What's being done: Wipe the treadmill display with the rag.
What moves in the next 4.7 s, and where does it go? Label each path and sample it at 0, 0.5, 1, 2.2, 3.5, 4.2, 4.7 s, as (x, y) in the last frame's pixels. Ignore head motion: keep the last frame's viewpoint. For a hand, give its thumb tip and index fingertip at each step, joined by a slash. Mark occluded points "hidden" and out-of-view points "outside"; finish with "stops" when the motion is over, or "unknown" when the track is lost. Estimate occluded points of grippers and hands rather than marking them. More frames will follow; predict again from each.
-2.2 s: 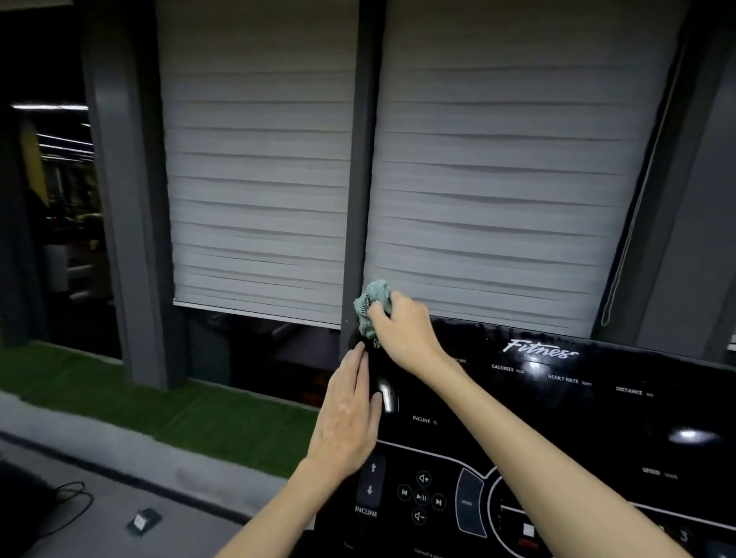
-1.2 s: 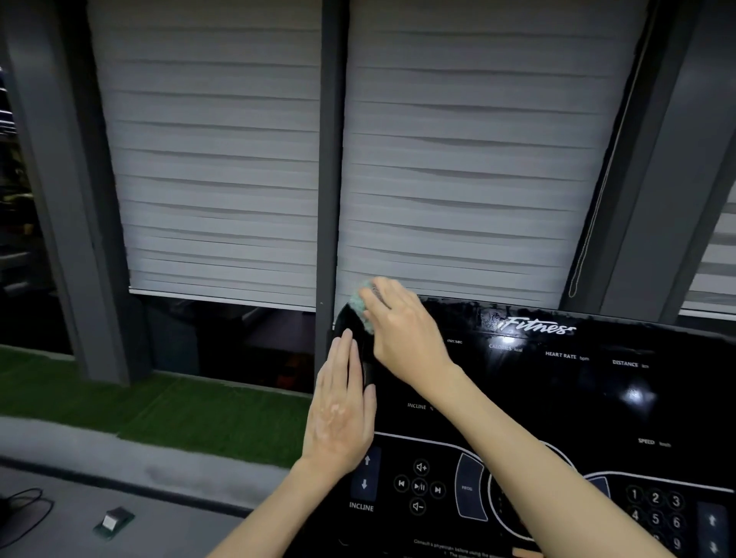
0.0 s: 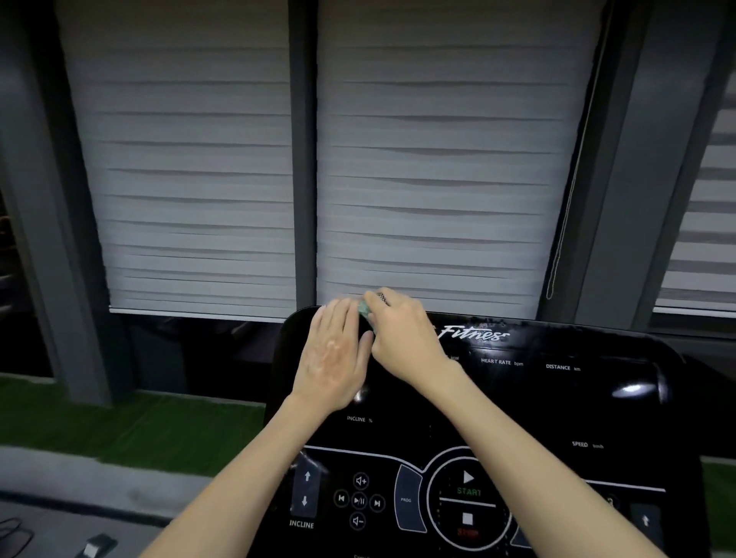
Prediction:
teal rag: (367, 306) (470, 313) (518, 319) (585, 330) (488, 479) (424, 517) (393, 422)
left hand: (365, 331)/(357, 308) (369, 333)/(356, 304) (422, 346)/(405, 305) (425, 349)/(404, 309) (379, 343)/(374, 303) (344, 354)/(353, 315) (344, 355)/(352, 315)
right hand: (380, 328)/(372, 313) (478, 323)/(473, 314) (551, 362)/(525, 322) (610, 360)/(587, 325) (512, 514)/(466, 478) outside/(406, 519) (422, 445)/(383, 411)

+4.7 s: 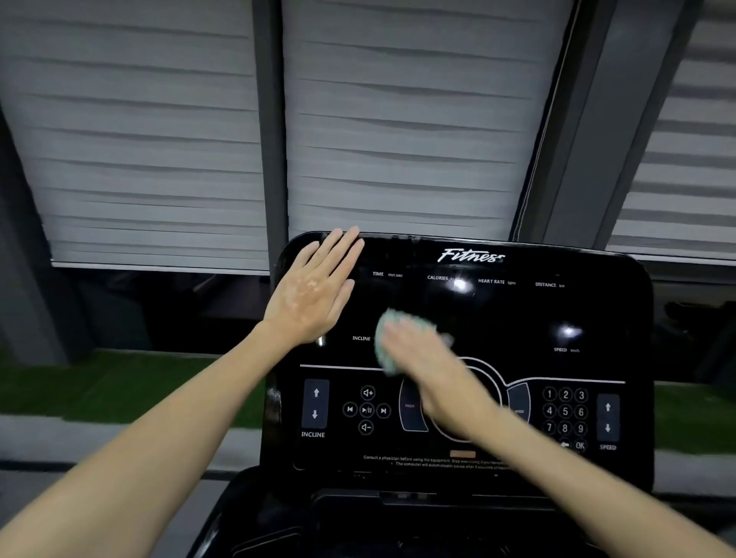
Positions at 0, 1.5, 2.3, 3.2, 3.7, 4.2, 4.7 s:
teal rag: (399, 338) (291, 467) (308, 458) (411, 465) (301, 464) (288, 472) (299, 466)
left hand: (348, 279)/(354, 240) (326, 266)/(349, 236) (338, 271)/(349, 239) (349, 267)/(352, 234) stops
right hand: (426, 356)/(389, 329) (310, 483)/(285, 479) (333, 474)/(306, 470) (437, 482)/(399, 476) (324, 478)/(299, 480) (305, 489)/(283, 489) (295, 420)/(264, 396)

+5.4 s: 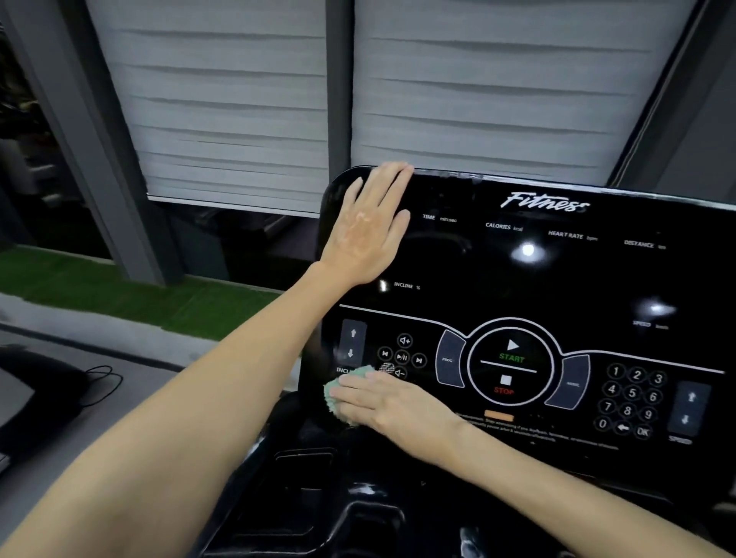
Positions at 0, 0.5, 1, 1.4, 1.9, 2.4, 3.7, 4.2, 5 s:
teal rag: (347, 392) (425, 408) (535, 433) (525, 421) (489, 412) (578, 425) (623, 286) (599, 436) (630, 434)
left hand: (401, 212)/(404, 169) (406, 215)/(407, 170) (512, 290)/(515, 238) (512, 289)/(516, 238) (512, 288)/(516, 238) (512, 287)/(516, 237) (512, 288)/(514, 236) (512, 288)/(515, 237) (537, 295)/(545, 243)
right hand: (362, 415)/(338, 405) (445, 430)/(415, 417) (578, 459)/(522, 432) (549, 441)/(514, 429) (505, 428)/(478, 419) (621, 447)/(567, 438) (682, 319)/(619, 281) (646, 467)/(584, 438) (681, 463)/(622, 420)

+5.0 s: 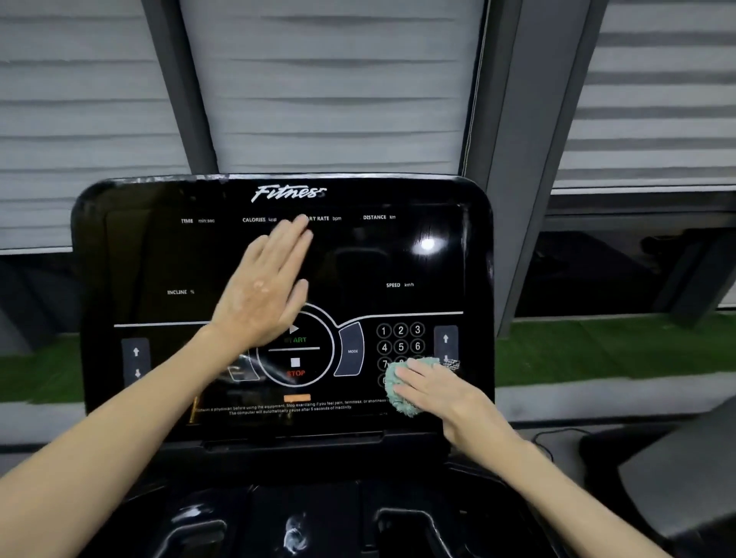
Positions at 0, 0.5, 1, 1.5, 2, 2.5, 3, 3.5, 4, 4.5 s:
teal rag: (408, 384) (431, 293) (437, 262) (452, 382) (452, 242) (456, 316) (459, 281) (458, 265) (463, 354) (412, 397)
left hand: (304, 278)/(302, 230) (362, 287)/(362, 243) stops
right hand: (451, 398)/(396, 373) (475, 329)/(428, 287) (495, 297)/(440, 256) (491, 415)/(449, 374) (490, 278)/(453, 237) (501, 349)/(457, 308) (493, 315)/(459, 274) (505, 300)/(461, 259) (502, 392)/(464, 346) (457, 417)/(404, 389)

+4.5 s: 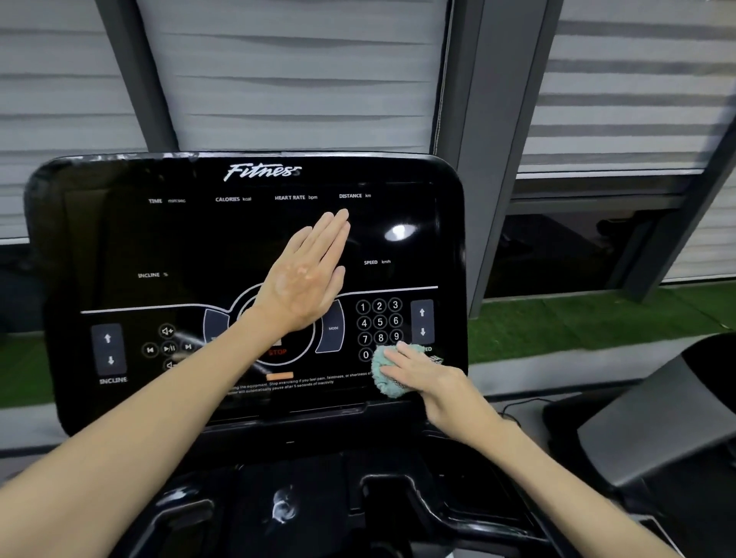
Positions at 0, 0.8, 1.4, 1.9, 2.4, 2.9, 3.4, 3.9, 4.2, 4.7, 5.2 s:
teal rag: (392, 369) (300, 424) (206, 437) (209, 434) (184, 433) (131, 442) (205, 439) (364, 414) (393, 407) (388, 408) (390, 412)
left hand: (339, 264)/(340, 224) (239, 296)/(247, 254) (186, 289)/(195, 246) (148, 278)/(154, 232) (148, 279)/(154, 234) (149, 279)/(156, 234) (196, 283)/(206, 239) (246, 288)/(259, 250) stops
right hand: (435, 385)/(385, 361) (344, 435)/(298, 423) (250, 447)/(202, 423) (237, 447)/(197, 430) (227, 442)/(175, 427) (184, 448)/(122, 432) (247, 442)/(196, 427) (409, 416)/(352, 411) (436, 418)/(378, 401) (425, 415)/(374, 401) (426, 440)/(380, 413)

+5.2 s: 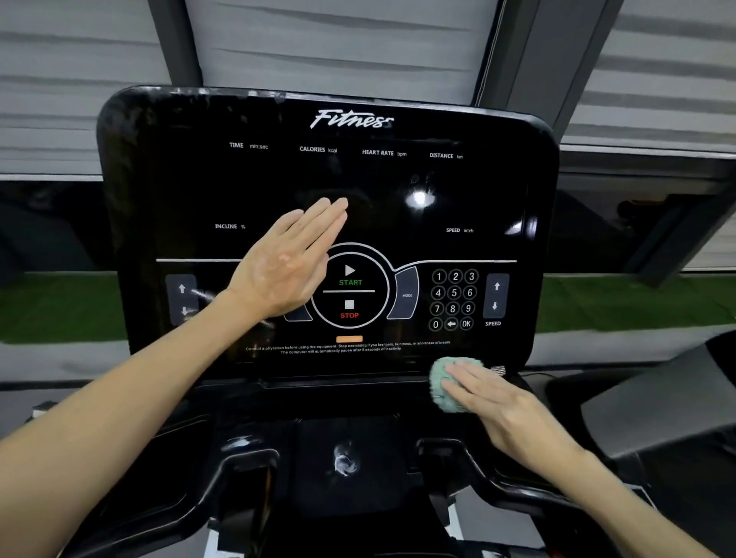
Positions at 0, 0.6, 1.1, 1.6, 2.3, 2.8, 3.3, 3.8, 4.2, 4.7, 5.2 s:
teal rag: (453, 382) (416, 388) (339, 394) (410, 388) (403, 390) (321, 394) (332, 392) (342, 389) (320, 394) (292, 400) (212, 326)
left hand: (320, 248)/(337, 208) (321, 247)/(336, 207) (321, 249)/(336, 209) (321, 249)/(336, 209) (321, 249)/(337, 209) (321, 250)/(336, 209) (320, 251)/(335, 210) (321, 251)/(336, 209) (319, 250)/(336, 212) (317, 258)/(336, 222) (210, 324)/(223, 297)
right hand: (488, 411)/(446, 382) (438, 397)/(408, 388) (354, 403)/(334, 394) (434, 399)/(404, 387) (417, 401)/(396, 386) (346, 415)/(314, 396) (211, 421)/(186, 405) (365, 411)/(335, 395) (220, 429)/(189, 410) (345, 411)/(284, 399) (228, 334)/(202, 302)

